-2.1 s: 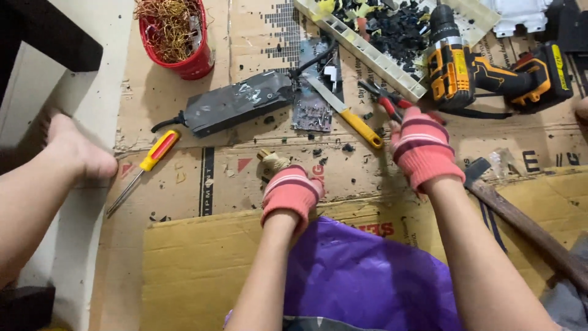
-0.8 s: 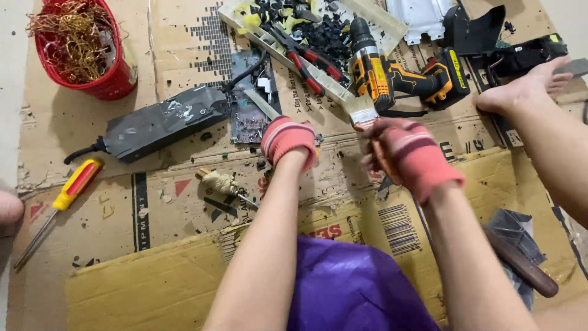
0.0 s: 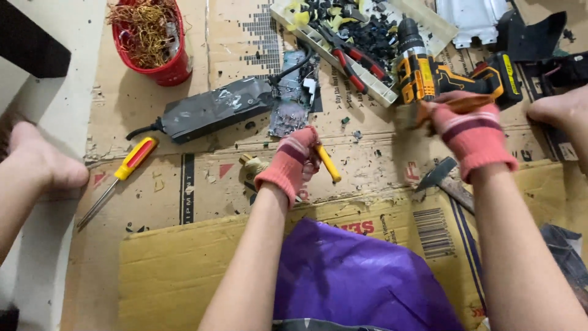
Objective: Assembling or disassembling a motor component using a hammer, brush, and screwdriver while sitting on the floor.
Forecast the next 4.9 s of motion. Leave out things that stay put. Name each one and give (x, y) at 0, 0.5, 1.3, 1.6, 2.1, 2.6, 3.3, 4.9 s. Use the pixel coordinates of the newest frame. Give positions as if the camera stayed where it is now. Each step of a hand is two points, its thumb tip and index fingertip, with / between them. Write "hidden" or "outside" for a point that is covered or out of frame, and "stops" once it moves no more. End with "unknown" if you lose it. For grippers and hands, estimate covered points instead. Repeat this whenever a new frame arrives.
orange-handled paintbrush: (441, 108) (373, 122) (390, 147) (398, 169) (367, 165) (430, 149) (407, 134) (146, 196)
yellow-handled knife: (318, 147) (302, 151) (295, 166) (294, 175) (277, 181) (313, 172) (384, 170) (384, 170)
screwdriver with beige wrapped handle: (254, 168) (254, 168) (254, 168) (254, 168) (254, 168) (254, 168) hidden (50, 207)
left hand: (312, 141)/(314, 152) (302, 141)/(300, 158) (297, 158)/(301, 167) (293, 160)/(295, 169) (283, 163)/(284, 172) (318, 169)/(316, 177) (278, 159)/(278, 161) outside/(10, 144)
right hand: (429, 112)/(429, 111) (371, 121)/(372, 126) (416, 156)/(420, 160) (390, 171)/(401, 176) (365, 164)/(369, 156) (425, 145)/(426, 139) (383, 121)/(389, 117) (151, 202)/(142, 200)

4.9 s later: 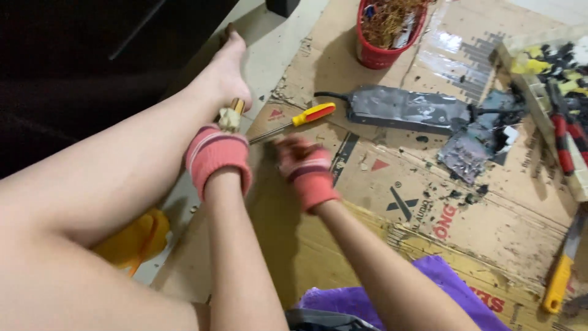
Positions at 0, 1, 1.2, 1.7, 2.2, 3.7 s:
orange-handled paintbrush: (292, 147) (276, 155) (313, 160) (258, 141) (325, 133) (391, 157)
screwdriver with beige wrapped handle: (230, 118) (255, 106) (228, 117) (235, 105) (242, 149) (254, 153)
yellow and red screwdriver: (300, 120) (262, 117) (236, 130) (245, 116) (246, 160) (253, 157)
left hand: (219, 38)/(229, 52) (211, 28)/(227, 67) (199, 32)/(220, 63) (233, 37)/(241, 45) (193, 27)/(234, 55) (260, 44)/(281, 68)
right hand: (293, 155)/(287, 148) (280, 152)/(276, 150) (304, 159)/(305, 157) (247, 147)/(239, 134) (336, 140)/(335, 127) (395, 152)/(398, 151)

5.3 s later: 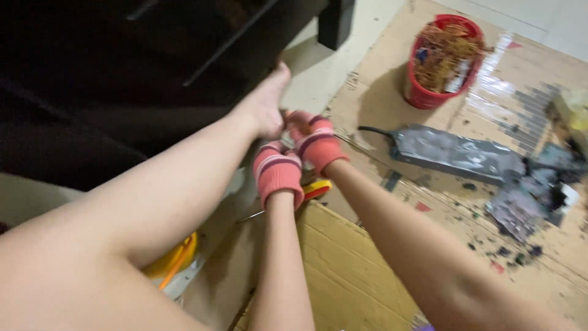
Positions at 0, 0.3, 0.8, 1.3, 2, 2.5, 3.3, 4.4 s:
orange-handled paintbrush: (296, 121) (363, 81) (334, 83) (295, 88) (377, 132) (444, 190) (373, 134) (388, 146)
dark gray power adapter casing with cord: (457, 154) (457, 154) (457, 154) (457, 154) (457, 154) (401, 130) (359, 119) (363, 140)
left hand: (280, 58)/(309, 82) (274, 43)/(288, 79) (281, 55)/(297, 76) (278, 62)/(293, 78) (289, 52)/(309, 76) (390, 156)/(383, 119) (325, 49)/(312, 68) (316, 41)/(324, 76)
right hand: (296, 130)/(289, 116) (351, 80)/(355, 77) (324, 83)/(325, 81) (293, 94)/(293, 87) (374, 138)/(370, 139) (458, 190)/(456, 185) (376, 139)/(374, 128) (394, 144)/(390, 140)

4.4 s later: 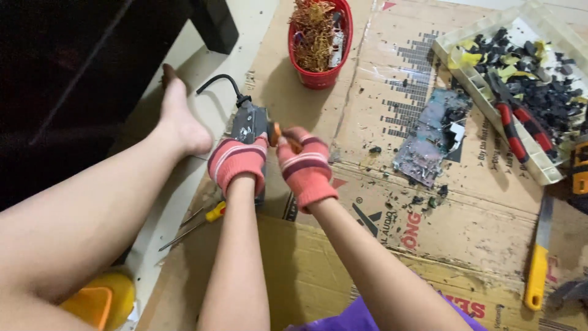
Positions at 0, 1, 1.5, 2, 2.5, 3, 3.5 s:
orange-handled paintbrush: (283, 138) (306, 173) (303, 131) (404, 100) (525, 167) (549, 216) (558, 211)
dark gray power adapter casing with cord: (246, 143) (261, 152) (244, 151) (250, 151) (260, 164) stops
circuit board: (433, 136) (433, 136) (433, 136) (433, 136) (433, 136) (536, 154) (540, 155)
left hand: (161, 62)/(201, 90) (180, 71)/(213, 96) (161, 65)/(189, 92) (153, 64)/(190, 95) (216, 81)/(220, 100) (434, 160)/(387, 145) (417, 171)/(373, 139)
right hand: (286, 135)/(284, 132) (309, 169)/(303, 162) (305, 138)/(300, 130) (400, 111)/(404, 101) (528, 172)/(521, 161) (569, 219)/(552, 205) (565, 215)/(550, 202)

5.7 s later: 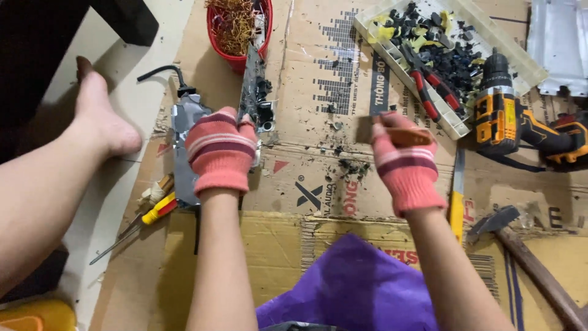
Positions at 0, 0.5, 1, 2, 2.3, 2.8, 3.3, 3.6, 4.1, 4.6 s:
orange-handled paintbrush: (393, 134) (350, 143) (324, 133) (408, 140) (359, 136) (375, 100) (364, 89) (348, 51) (355, 63) (369, 111)
circuit board: (255, 99) (243, 119) (238, 119) (249, 121) (252, 129) (246, 127) (238, 120) (236, 115) (223, 121) (211, 121)
left hand: (133, 90)/(132, 115) (102, 84)/(116, 110) (77, 76)/(106, 102) (51, 67)/(110, 91) (48, 63)/(110, 87) (41, 60)/(107, 82) (28, 59)/(99, 78) (41, 65)/(98, 80) (37, 62)/(98, 81) (36, 61)/(106, 76)
right hand: (385, 119)/(386, 115) (346, 152)/(332, 146) (318, 141)/(305, 129) (392, 146)/(395, 146) (355, 142)/(361, 140) (387, 99)/(389, 87) (351, 86)/(363, 81) (354, 60)/(352, 54) (357, 76)/(351, 71) (369, 116)/(368, 111)

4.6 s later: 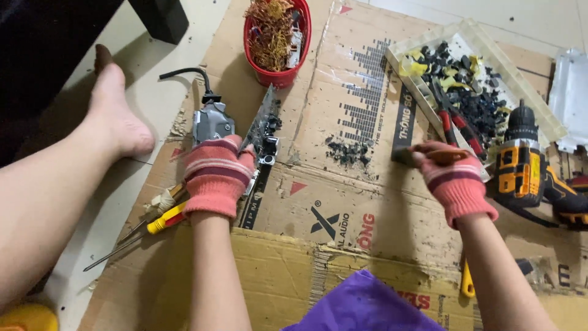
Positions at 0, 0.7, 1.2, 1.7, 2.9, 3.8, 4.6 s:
orange-handled paintbrush: (430, 156) (359, 76) (381, 48) (368, 73) (354, 110) (411, 175) (411, 175)
circuit board: (262, 134) (256, 126) (255, 133) (256, 130) (266, 140) (256, 146) (256, 146)
left hand: (109, 49)/(167, 72) (77, 44)/(142, 67) (86, 53)/(130, 73) (86, 54)/(142, 75) (90, 57)/(139, 91) (374, 131)/(349, 135) (436, 180)/(411, 167)
right hand: (419, 155)/(418, 150) (348, 85)/(341, 79) (387, 24)/(387, 29) (373, 78)/(370, 64) (363, 125)/(356, 105) outside outside

